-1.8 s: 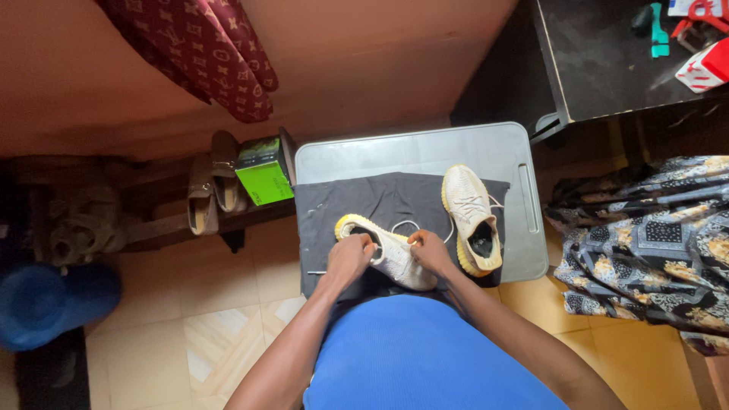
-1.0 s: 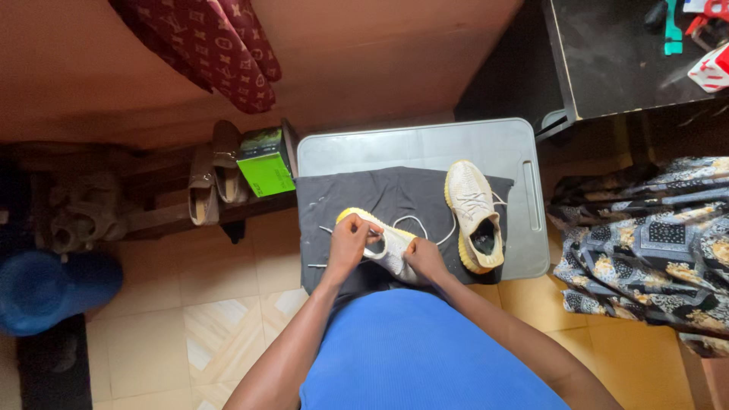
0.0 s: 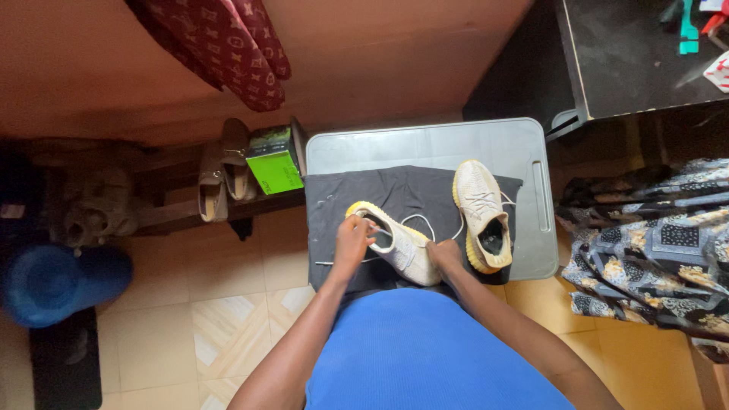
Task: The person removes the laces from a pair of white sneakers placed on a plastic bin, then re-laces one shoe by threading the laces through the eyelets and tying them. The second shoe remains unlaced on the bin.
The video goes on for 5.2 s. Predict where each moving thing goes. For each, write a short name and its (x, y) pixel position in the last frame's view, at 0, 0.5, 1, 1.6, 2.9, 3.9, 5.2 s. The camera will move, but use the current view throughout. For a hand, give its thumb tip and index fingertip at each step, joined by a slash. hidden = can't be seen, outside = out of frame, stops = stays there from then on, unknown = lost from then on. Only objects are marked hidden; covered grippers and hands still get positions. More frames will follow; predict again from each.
white sneaker with yellow sole: (395, 245) (398, 245) (394, 234) (396, 232) (396, 232) (392, 234) (407, 230)
white shoelace: (401, 229) (405, 228) (412, 236) (433, 219) (433, 220) (450, 234) (421, 228)
left hand: (368, 217)/(371, 223) (398, 239)/(396, 225) (423, 236)/(406, 225) (441, 230)/(439, 224) (433, 229)/(439, 243) (393, 247)/(379, 241) (399, 251)/(403, 241)
right hand: (428, 243)/(437, 251) (418, 242)/(418, 239) (419, 238)/(415, 240) (440, 213)/(429, 213) (443, 209)/(428, 205) (459, 227)/(459, 229) (421, 242)/(427, 243)

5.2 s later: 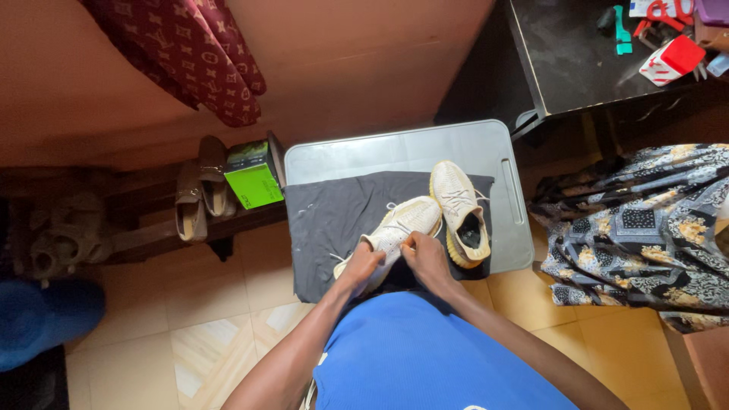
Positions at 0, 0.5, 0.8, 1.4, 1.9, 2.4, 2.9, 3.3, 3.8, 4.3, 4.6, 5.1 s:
white shoelace: (402, 231) (401, 234) (405, 231) (408, 234) (404, 250) (410, 259) (407, 251) (408, 254) (402, 250) stops
left hand: (383, 257)/(387, 248) (386, 256)/(393, 247) (396, 258)/(403, 246) (387, 263)/(395, 252) (384, 254)/(388, 244) (381, 262)/(386, 245) (377, 253)/(375, 248) (375, 243)/(370, 247) (341, 236)/(343, 243) (358, 236)/(355, 240) (369, 262)/(366, 257) (373, 253)/(370, 256)
right hand: (402, 245)/(409, 246) (403, 247)/(406, 252) (407, 247)/(408, 249) (412, 250)/(417, 247) (412, 264)/(417, 261) (428, 248)/(450, 221) (428, 237)/(451, 201) (436, 241)/(438, 235) (428, 238)/(429, 236) (423, 238)/(421, 240) (421, 242)/(418, 241) (419, 248)/(417, 243)

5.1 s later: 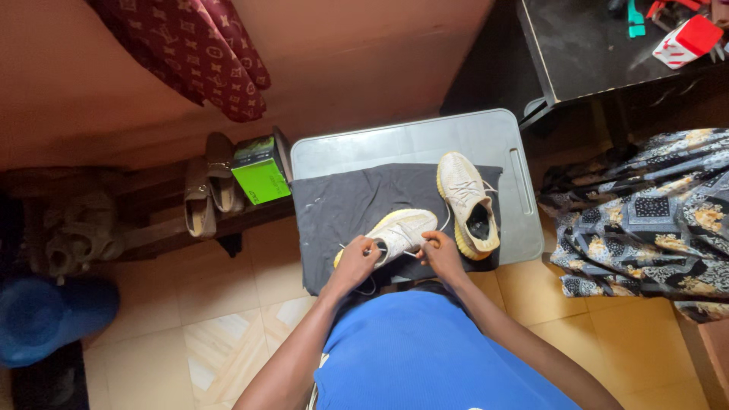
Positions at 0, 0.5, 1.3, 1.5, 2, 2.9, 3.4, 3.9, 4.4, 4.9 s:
white sneaker with yellow sole: (387, 239) (388, 244) (386, 255) (387, 255) (386, 255) (380, 258) (381, 253) stops
white shoelace: (407, 248) (399, 254) (400, 251) (400, 251) (399, 252) (396, 253) (394, 249) (384, 247) (392, 261) (385, 259)
left hand: (377, 250)/(374, 252) (359, 243)/(367, 255) (377, 282)/(377, 274) (371, 275)/(373, 271) (386, 277)/(379, 282) (383, 285)/(377, 287) (351, 254)/(358, 230) (377, 257)/(385, 251) (377, 239)/(380, 236) (382, 241)/(384, 238)
right hand: (423, 244)/(422, 239) (419, 250)/(417, 246) (410, 255)/(410, 257) (411, 256)/(413, 260) (406, 258)/(411, 261) (410, 256)/(414, 254) (405, 256)/(408, 254) (383, 248)/(382, 256) (402, 237)/(394, 247) (389, 254)/(386, 261)

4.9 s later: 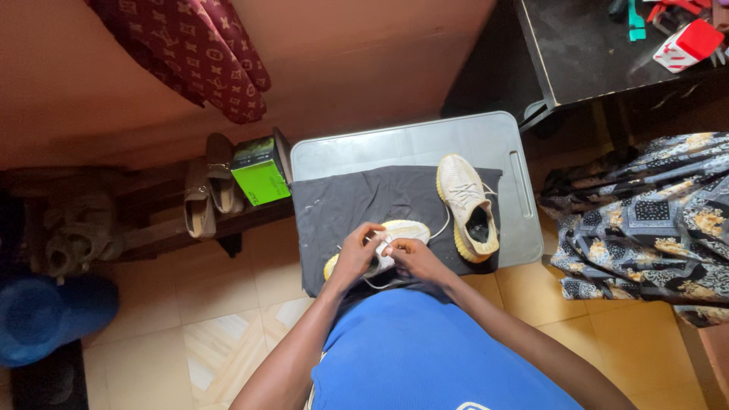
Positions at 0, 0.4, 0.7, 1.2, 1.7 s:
white sneaker with yellow sole: (380, 247) (380, 244) (379, 240) (359, 207) (375, 241)
white shoelace: (384, 256) (385, 263) (388, 258) (383, 255) (406, 240)
left hand: (381, 239)/(383, 235) (376, 253)/(393, 236) (369, 248)/(378, 245) (372, 216)/(369, 200) (379, 241)/(373, 233)
right hand: (388, 252)/(386, 259) (387, 258)/(383, 268) (394, 259)/(384, 265) (410, 242)/(409, 241) (432, 214)/(433, 211)

